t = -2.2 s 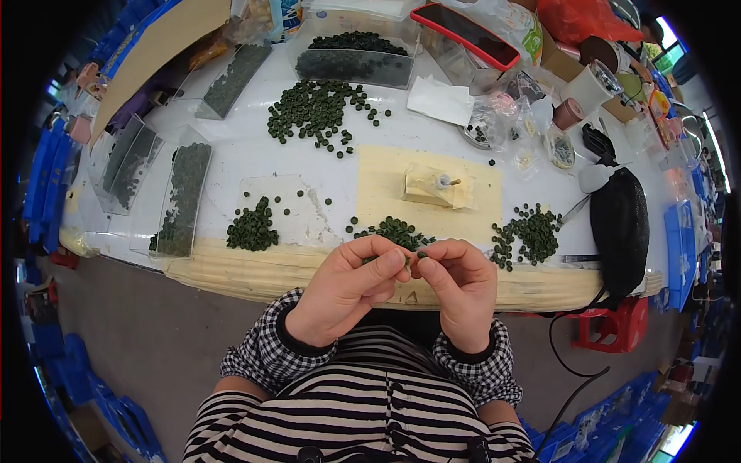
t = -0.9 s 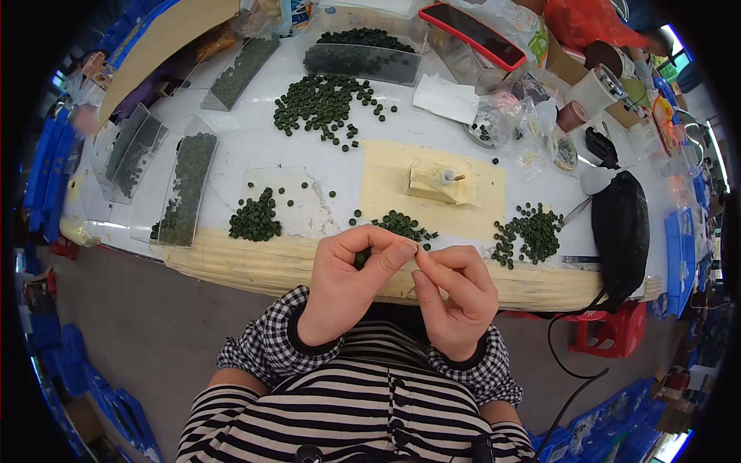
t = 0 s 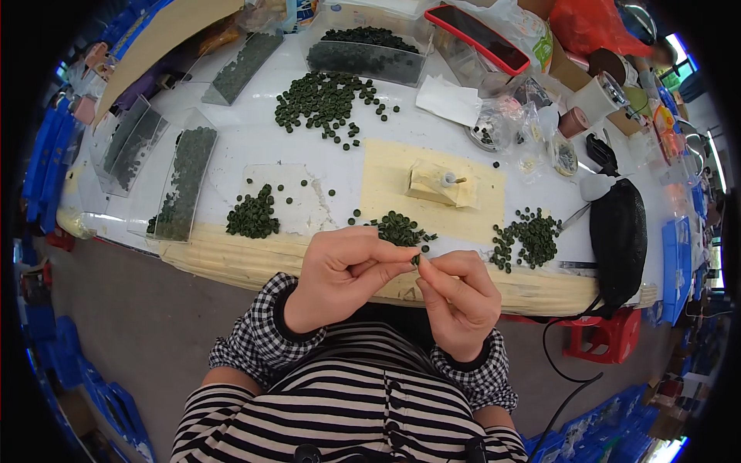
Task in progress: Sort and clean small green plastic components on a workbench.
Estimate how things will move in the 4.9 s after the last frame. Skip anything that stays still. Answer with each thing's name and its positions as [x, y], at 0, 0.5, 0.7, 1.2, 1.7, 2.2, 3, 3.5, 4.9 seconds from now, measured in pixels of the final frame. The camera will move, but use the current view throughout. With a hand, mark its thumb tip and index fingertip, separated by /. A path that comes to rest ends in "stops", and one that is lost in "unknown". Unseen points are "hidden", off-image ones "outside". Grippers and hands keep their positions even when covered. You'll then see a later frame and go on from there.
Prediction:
small green plastic cap: [417, 262] [416, 259] [417, 254] [414, 243] [413, 247] [414, 245] hidden hidden hidden
small green plastic disc: [417, 260] [419, 259] [419, 253] [417, 243] [415, 247] [416, 245] hidden hidden hidden
handful of green plastic parts: hidden hidden hidden hidden hidden hidden hidden [330, 233] [375, 254]
left hand: [400, 269]/[416, 248] [404, 265]/[415, 249] [405, 260]/[419, 244] [404, 252]/[414, 238] [404, 256]/[412, 240] [402, 252]/[413, 239] [366, 236]/[374, 223] [326, 207]/[346, 198] [399, 254]/[417, 241]
right hand: [421, 278]/[420, 259] [423, 279]/[423, 257] [420, 276]/[421, 253] [419, 262]/[419, 243] [417, 265]/[417, 246] [420, 264]/[418, 245] [505, 237]/[509, 229] [492, 238]/[498, 237] [445, 265]/[442, 252]

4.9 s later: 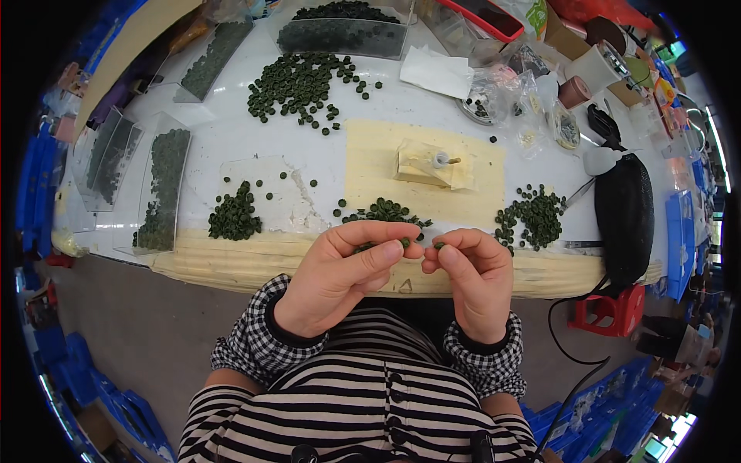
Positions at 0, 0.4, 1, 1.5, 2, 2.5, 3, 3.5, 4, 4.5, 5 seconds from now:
small green plastic cap: [405, 243] [405, 244] [417, 254] [418, 253] [413, 248] [417, 257] [419, 250] [414, 253] [415, 249] hidden hidden
small green plastic disc: [439, 245] [427, 247] [424, 252] [422, 252] [416, 248] [419, 257] [421, 250] [417, 253] [417, 249] hidden hidden
handful of green plastic parts: [364, 248] [363, 246] [360, 264] hidden hidden hidden hidden hidden hidden hidden [334, 236]
left hand: [390, 247]/[410, 230] [390, 243]/[408, 235] [407, 259]/[417, 248] [408, 265]/[413, 240] [402, 259]/[406, 240] [405, 265]/[413, 246] [406, 260]/[415, 240] [404, 260]/[414, 241] [405, 260]/[412, 239] [359, 230]/[363, 216] [333, 199]/[354, 185]
right hand: [442, 254]/[437, 240] [426, 258]/[429, 245] [426, 255]/[433, 244] [421, 261]/[429, 249] [420, 265]/[424, 247] [419, 278]/[419, 257] [421, 269]/[425, 247] [419, 271]/[419, 250] [417, 271]/[419, 248] [498, 227]/[505, 220] [478, 230]/[485, 228]

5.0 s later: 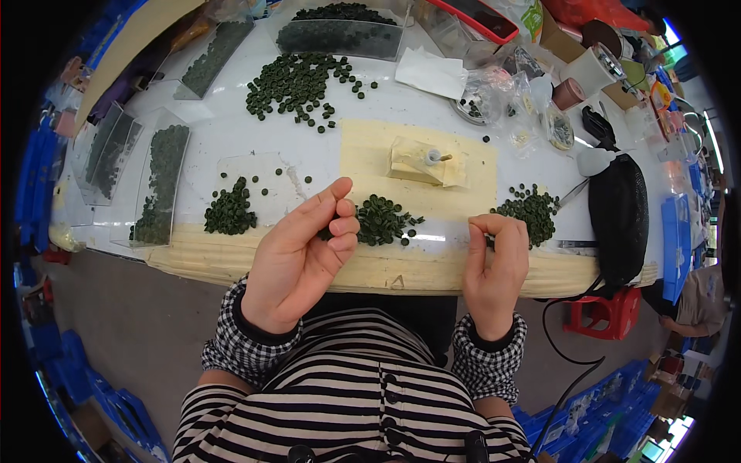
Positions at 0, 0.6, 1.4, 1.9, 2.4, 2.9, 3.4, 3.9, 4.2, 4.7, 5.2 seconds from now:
small green plastic cap: hidden hidden hidden [397, 245] [405, 252] [409, 252] [408, 249] [410, 254] [412, 262] stops
small green plastic disc: hidden [444, 242] [443, 246] [436, 252] [423, 251] [415, 252] [411, 249] [413, 254] [414, 262] stops
handful of green plastic parts: [326, 231] [350, 252] hidden hidden [356, 255] [358, 257] [361, 254] [353, 260] hidden hidden hidden
left hand: [326, 195]/[347, 182] [353, 218]/[383, 203] [376, 242]/[397, 238] [380, 243]/[403, 229] [395, 257]/[404, 247] [396, 255]/[407, 248] [390, 248]/[401, 246] [402, 262]/[405, 250] [403, 269]/[407, 251] [400, 267]/[409, 247] [400, 272]/[411, 252]
right hand: [470, 228]/[477, 226] [441, 251]/[444, 235] [445, 254]/[442, 240] [434, 261]/[438, 249] [421, 263]/[425, 247] [410, 263]/[422, 253] [407, 264]/[415, 250] [408, 270]/[414, 253] [409, 278]/[414, 260] [411, 277]/[415, 257] [409, 283]/[413, 264]

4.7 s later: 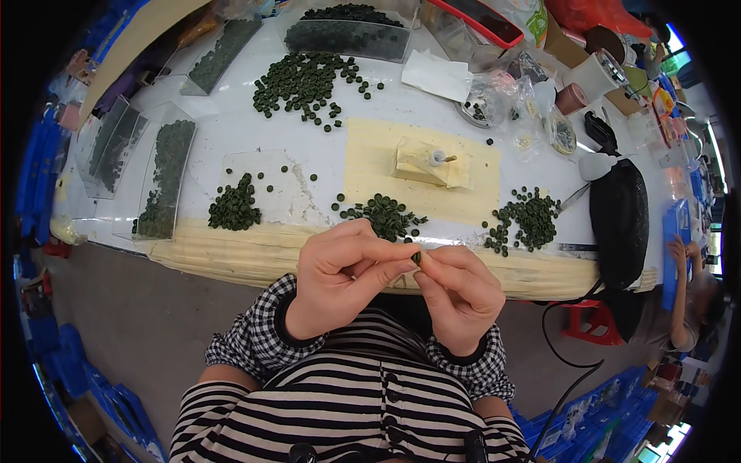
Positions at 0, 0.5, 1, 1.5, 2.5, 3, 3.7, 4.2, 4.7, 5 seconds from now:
handful of green plastic parts: hidden hidden hidden hidden hidden hidden hidden [297, 223] [338, 247] [357, 249]
left hand: [403, 265]/[413, 245] [404, 269]/[415, 250] [402, 264]/[411, 243] [400, 271]/[408, 255] [362, 214]/[365, 189] [360, 210]/[366, 193] [359, 207]/[364, 190] [304, 193]/[321, 181] [335, 212]/[362, 214] [358, 220]/[391, 216]

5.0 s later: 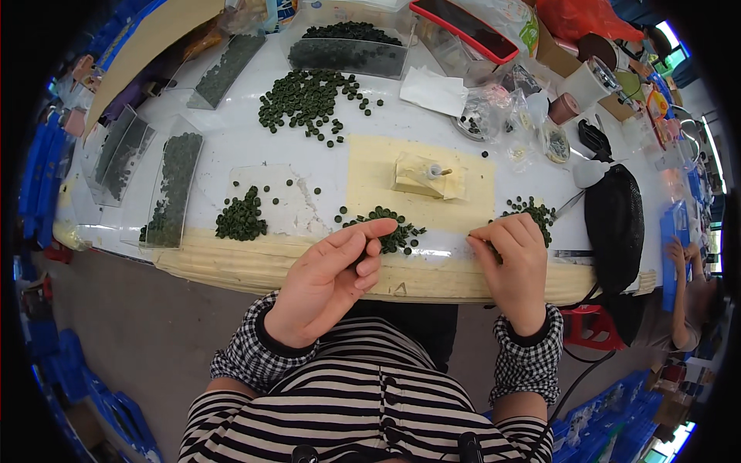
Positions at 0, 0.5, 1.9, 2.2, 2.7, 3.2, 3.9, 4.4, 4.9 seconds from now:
small green plastic cap: hidden hidden [403, 259] [409, 262] [413, 262] [409, 259] [412, 280] [416, 272] [393, 254]
small green plastic disc: hidden hidden [417, 261] [416, 261] [420, 261] [411, 259] [414, 279] [418, 272] [395, 253]
left hand: [359, 232]/[390, 227] [388, 270]/[409, 268] [390, 261]/[408, 250] [398, 261]/[408, 258] [400, 262]/[409, 261] [400, 262]/[407, 257] [400, 287]/[409, 271] [405, 281]/[413, 264] [384, 263]/[390, 245]
right hand: [477, 241]/[482, 237] [414, 286]/[414, 269] [418, 267]/[426, 257] [414, 272]/[423, 261] [418, 270]/[424, 261] [409, 277]/[413, 262] [410, 295]/[413, 278] [418, 288]/[418, 273] [422, 275]/[424, 259]

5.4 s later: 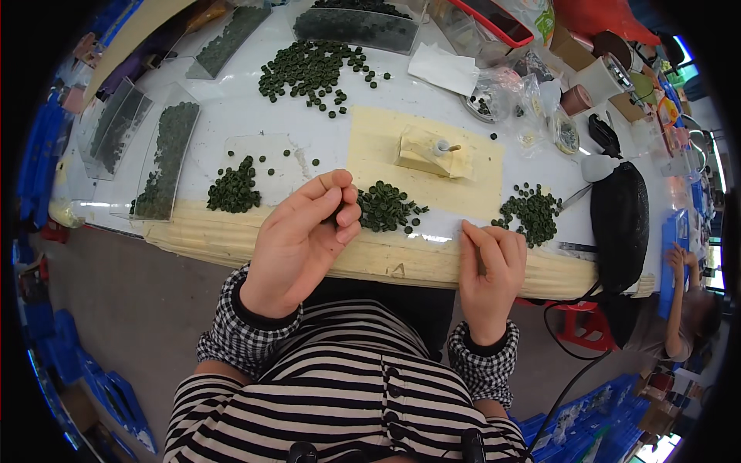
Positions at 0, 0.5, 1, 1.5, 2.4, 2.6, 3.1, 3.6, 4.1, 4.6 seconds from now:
small green plastic disc: hidden hidden hidden hidden hidden [428, 256] [417, 255] [412, 257] [419, 250] [420, 253]
handful of green plastic parts: [336, 213] [337, 237] [355, 232] [360, 240] [368, 255] [364, 252] [369, 254] [365, 253] hidden hidden
left hand: [333, 187]/[349, 175] [337, 197]/[361, 204] [371, 226]/[396, 216] [385, 246]/[408, 241] [397, 255]/[411, 248] [395, 251]/[409, 247] [399, 245]/[408, 256] [399, 242]/[401, 261] [413, 260]/[415, 247] [406, 261]/[412, 247]
right hand: [470, 239]/[475, 226] [511, 226]/[516, 211] [465, 235]/[471, 223] [459, 234]/[473, 229] [437, 268]/[438, 254] [424, 266]/[431, 253] [413, 268]/[422, 257] [410, 271]/[413, 255] [414, 273]/[421, 255] [416, 274]/[420, 255]

